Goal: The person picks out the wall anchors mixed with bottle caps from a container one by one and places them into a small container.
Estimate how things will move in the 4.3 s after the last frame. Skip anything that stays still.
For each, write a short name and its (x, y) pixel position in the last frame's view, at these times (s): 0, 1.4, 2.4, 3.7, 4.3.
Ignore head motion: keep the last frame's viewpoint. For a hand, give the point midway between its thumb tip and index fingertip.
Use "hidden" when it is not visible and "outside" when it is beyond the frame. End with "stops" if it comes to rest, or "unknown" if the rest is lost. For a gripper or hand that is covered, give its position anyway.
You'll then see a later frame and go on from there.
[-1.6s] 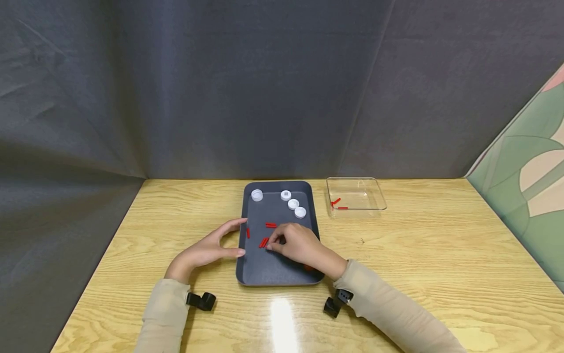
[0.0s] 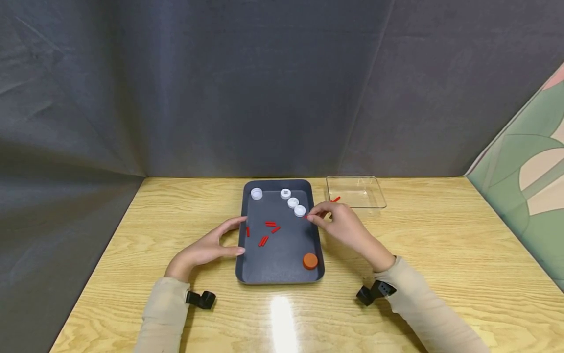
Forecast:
red wall anchor: (307, 218) (336, 205) (341, 198) (337, 202) hidden
right hand: (314, 218) (346, 203) (349, 197) (347, 196) unknown

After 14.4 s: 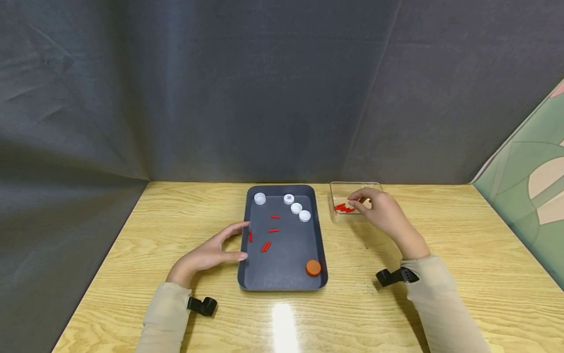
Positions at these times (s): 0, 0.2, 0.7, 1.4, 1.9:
right hand: (356, 202) (349, 204) (333, 210) (313, 221) unknown

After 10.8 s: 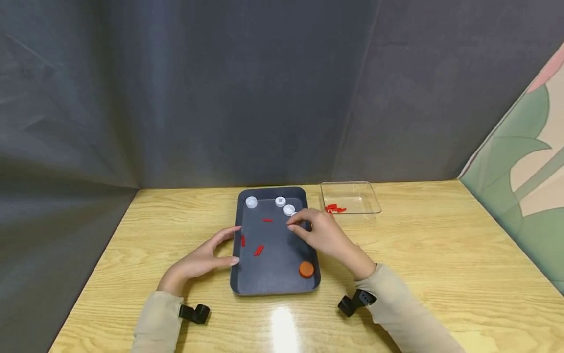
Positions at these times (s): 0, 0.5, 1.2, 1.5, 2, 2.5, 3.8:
right hand: (294, 228) (278, 236) (265, 247) (263, 249) (263, 252) (264, 251) (268, 246)

